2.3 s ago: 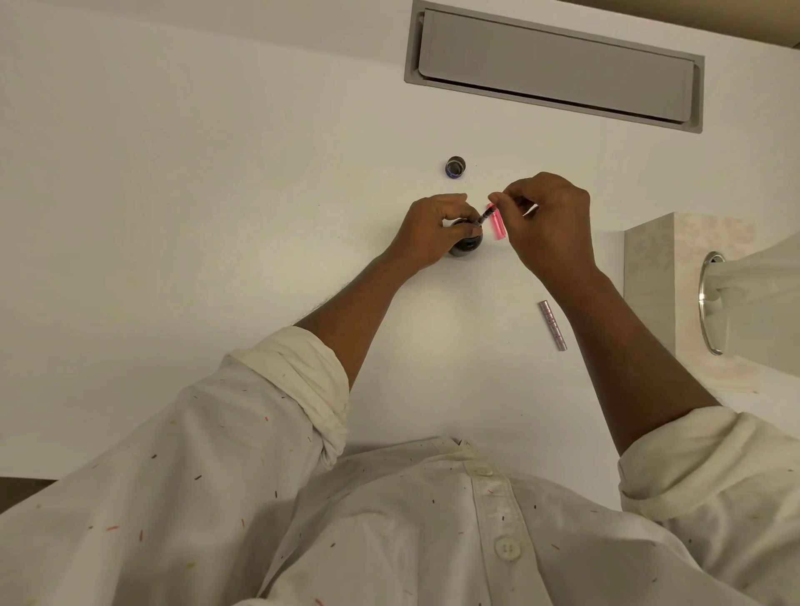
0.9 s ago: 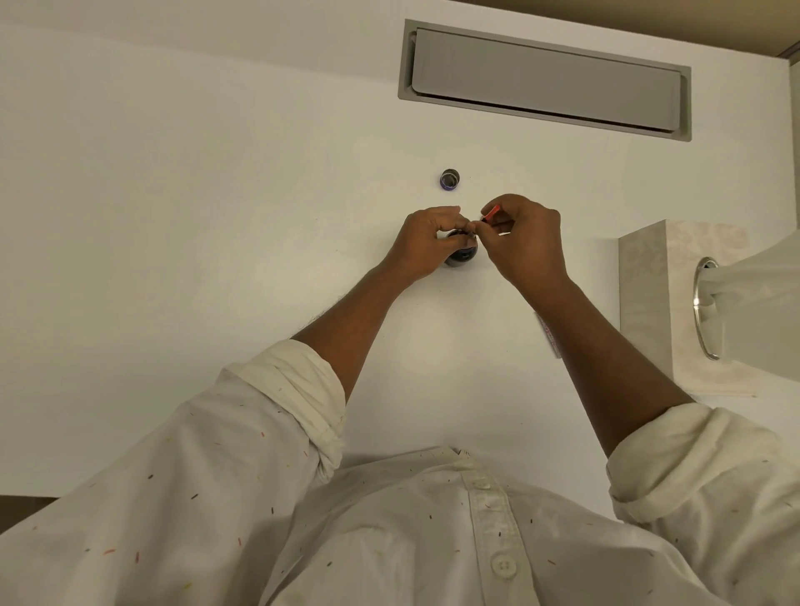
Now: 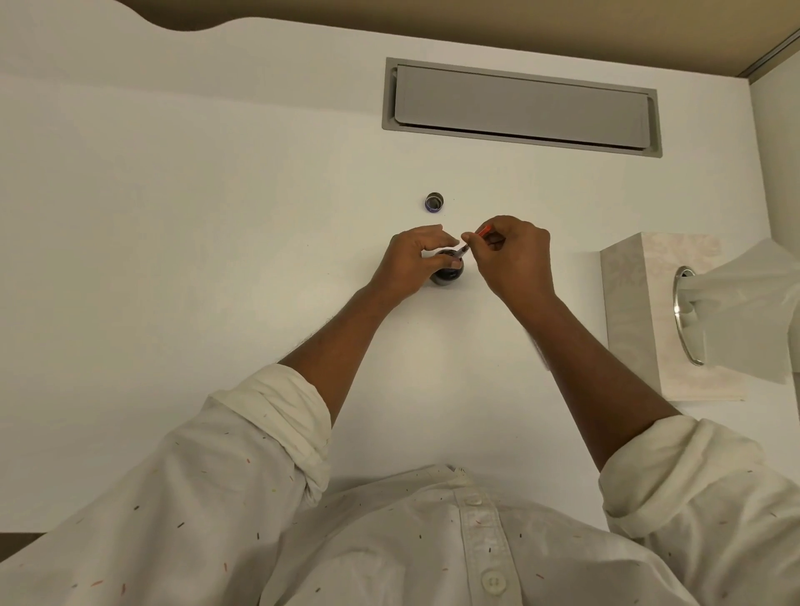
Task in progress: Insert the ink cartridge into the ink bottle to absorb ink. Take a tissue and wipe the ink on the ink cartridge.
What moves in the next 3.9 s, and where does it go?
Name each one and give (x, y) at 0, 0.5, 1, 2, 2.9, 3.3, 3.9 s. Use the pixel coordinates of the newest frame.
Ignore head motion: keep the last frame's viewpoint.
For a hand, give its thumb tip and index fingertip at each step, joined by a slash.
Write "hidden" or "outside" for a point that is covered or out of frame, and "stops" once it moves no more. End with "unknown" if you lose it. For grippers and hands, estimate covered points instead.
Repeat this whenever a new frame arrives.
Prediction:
pen ink cartridge with nib and red plunger: (472, 244) (493, 246) (496, 254) (517, 257) (552, 228) (570, 221) (570, 222)
white tissue: (744, 310) (744, 310) (744, 310) (744, 310) (744, 310) (744, 310) (738, 286)
left hand: (456, 263)/(455, 244) (411, 251)/(403, 239) (303, 289)/(309, 284) (443, 334)/(442, 329) (551, 234)/(555, 225) (573, 222)/(570, 217) (565, 211)/(560, 210)
right hand: (470, 233)/(479, 242) (504, 230)/(507, 243) (516, 242)/(522, 254) (533, 258)/(530, 266) (579, 235)/(569, 247) (601, 232)/(582, 249) outside

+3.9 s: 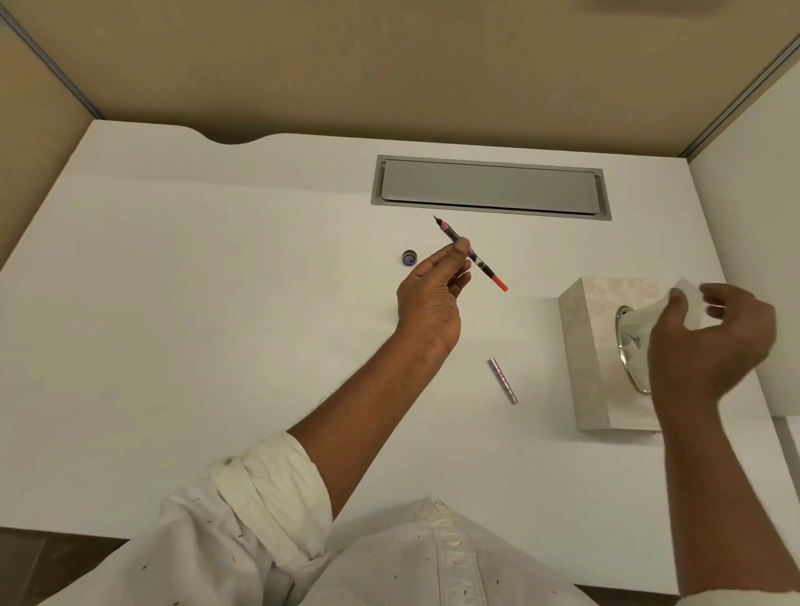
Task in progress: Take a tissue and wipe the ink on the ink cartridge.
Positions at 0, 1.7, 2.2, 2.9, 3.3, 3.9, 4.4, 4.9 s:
pen ink cartridge with nib and red plunger: (472, 255) (460, 270) (427, 286) (411, 301) (409, 270) (419, 273) (432, 287) (428, 283)
white tissue: (662, 319) (722, 277) (590, 281) (515, 293) (483, 273) (482, 268) (464, 287) (462, 290)
left hand: (468, 247)/(464, 246) (464, 259)/(457, 261) (436, 270)/(424, 275) (428, 287)/(415, 296) (421, 274)/(409, 283) (425, 279)/(417, 281) (433, 297)/(428, 297) (433, 290)/(423, 288)
right hand: (682, 294)/(708, 292) outside (597, 288)/(625, 264) (520, 305)/(521, 285) (502, 256)/(486, 252) (472, 274)/(478, 257) (453, 294)/(468, 276) (494, 274)/(482, 286)

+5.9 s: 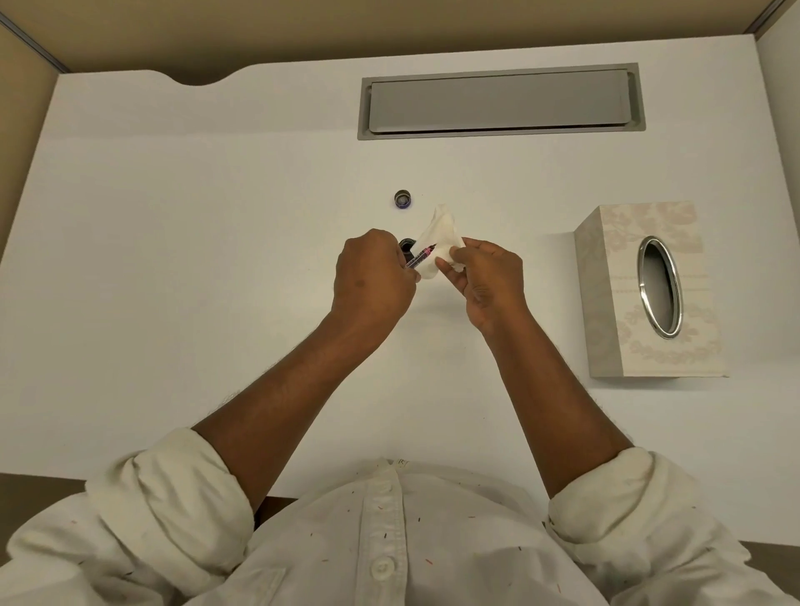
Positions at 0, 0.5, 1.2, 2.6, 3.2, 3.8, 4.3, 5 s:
pen ink cartridge with nib and red plunger: (415, 261) (409, 252) (412, 259) (420, 271) (423, 274) (425, 275) (426, 278) (421, 270)
white tissue: (439, 244) (431, 241) (430, 255) (435, 266) (439, 270) (457, 269) (453, 270) (440, 259)
left hand: (413, 273)/(402, 271) (409, 261)/(393, 256) (412, 278)/(392, 265) (432, 287)/(408, 271) (429, 286)/(412, 286) (432, 284)/(416, 286) (437, 284)/(419, 286) (418, 278)/(410, 282)
right hand: (449, 258)/(449, 249) (438, 265)/(434, 249) (444, 246)/(431, 244) (440, 256)/(443, 256) (446, 256)/(449, 257) (461, 260)/(461, 259) (465, 257)/(454, 259) (452, 265)/(439, 258)

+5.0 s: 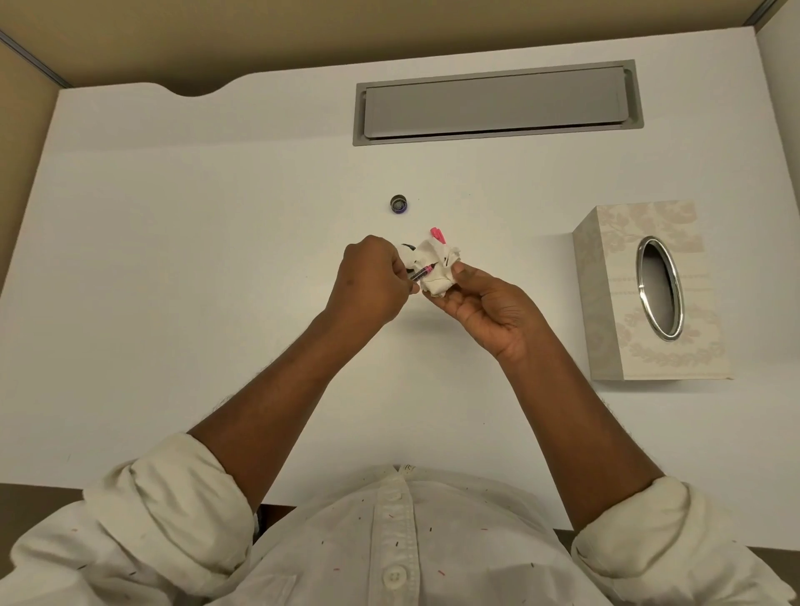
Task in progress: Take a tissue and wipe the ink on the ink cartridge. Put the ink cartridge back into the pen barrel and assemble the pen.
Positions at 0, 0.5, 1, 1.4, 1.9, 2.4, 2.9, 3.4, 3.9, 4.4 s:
pen ink cartridge with nib and red plunger: (415, 277) (406, 294) (412, 300) (416, 287) (403, 289) (421, 289) (422, 298) (434, 302) (417, 301) (406, 262)
silvery pink pen barrel: hidden hidden hidden hidden hidden hidden hidden hidden (506, 333) (494, 316)
white tissue: (434, 265) (437, 260) (438, 258) (435, 258) (443, 251) (428, 239) (405, 258) (419, 255) (401, 275) (383, 242)
left hand: (412, 285)/(404, 289) (423, 289)/(412, 290) (430, 295)/(413, 291) (423, 294)/(406, 296) (416, 280)/(405, 274) (429, 277)/(423, 268) (432, 284)/(425, 274) (442, 286)/(435, 276) (421, 286)/(418, 282) (404, 240)/(398, 240)
right hand: (446, 271)/(433, 264) (445, 274)/(434, 257) (440, 280)/(438, 259) (437, 279)/(436, 261) (445, 269)/(440, 256) (427, 268)/(428, 260) (419, 293)/(425, 285) (434, 299)/(448, 289) (501, 344)/(521, 330) (498, 331)/(497, 332)

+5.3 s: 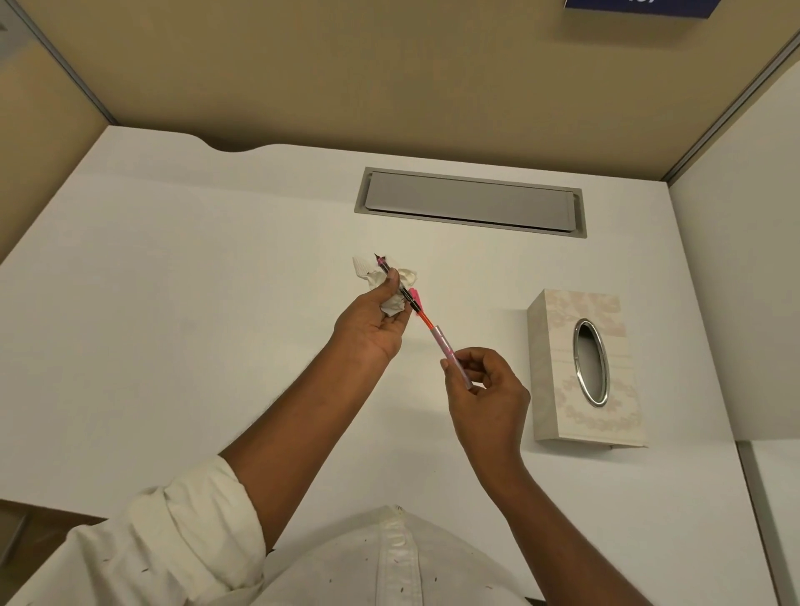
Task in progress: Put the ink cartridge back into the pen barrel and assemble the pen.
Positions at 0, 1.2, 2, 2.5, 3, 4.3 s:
pen ink cartridge with nib and red plunger: (406, 294) (410, 290) (418, 292) (418, 294) (421, 299) (428, 313)
silvery pink pen barrel: (450, 355) (430, 318) (436, 321) (436, 324) (438, 330) (441, 346)
white tissue: (388, 282) (396, 281) (403, 280) (402, 282) (406, 290) (412, 305)
left hand: (399, 274)/(401, 276) (419, 291)/(410, 289) (425, 293)/(413, 289) (427, 295)/(414, 292) (431, 300)/(420, 293) (435, 315)/(428, 309)
right hand: (448, 363)/(453, 359) (446, 337)/(444, 334) (451, 336)/(439, 342) (450, 342)/(447, 345) (439, 348)/(450, 347) (437, 362)/(452, 362)

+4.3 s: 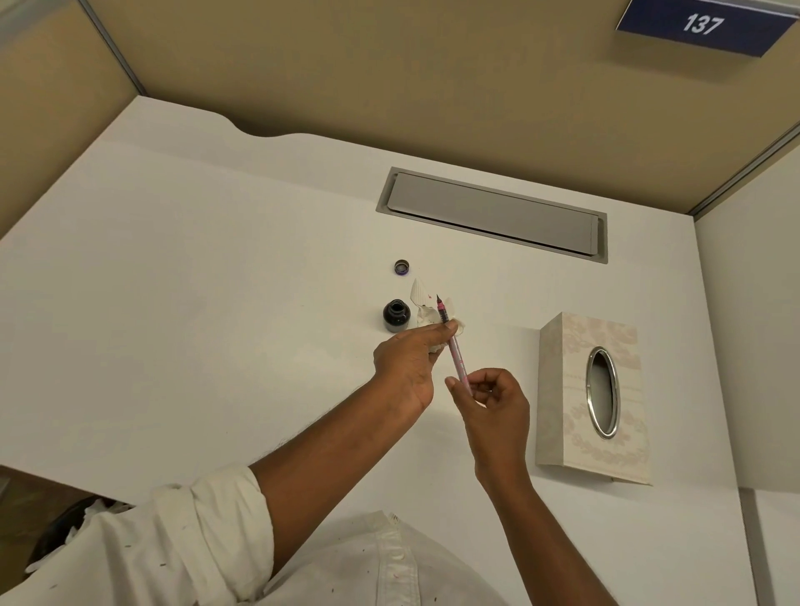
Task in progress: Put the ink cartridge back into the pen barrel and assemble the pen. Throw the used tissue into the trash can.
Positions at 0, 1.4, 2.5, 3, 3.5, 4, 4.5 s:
pen ink cartridge with nib and red plunger: (448, 325) (447, 346) (439, 350) stops
silvery pink pen barrel: (458, 360) (451, 370) (445, 365) (446, 366) (446, 369) stops
white tissue: (432, 315) (431, 328) (302, 354) (311, 352) (321, 352) (319, 353) (313, 365)
left hand: (456, 328)/(448, 321) (457, 350)/(448, 346) (308, 366)/(305, 361) (318, 365)/(315, 359) (327, 366)/(324, 360) (326, 366)/(323, 361) (319, 389)/(318, 382)
right hand: (451, 376)/(467, 378) (450, 376)/(455, 374) (449, 370)/(447, 375) (444, 371)/(447, 374) (441, 373)/(448, 374) (436, 372)/(453, 370) (435, 364)/(444, 356)

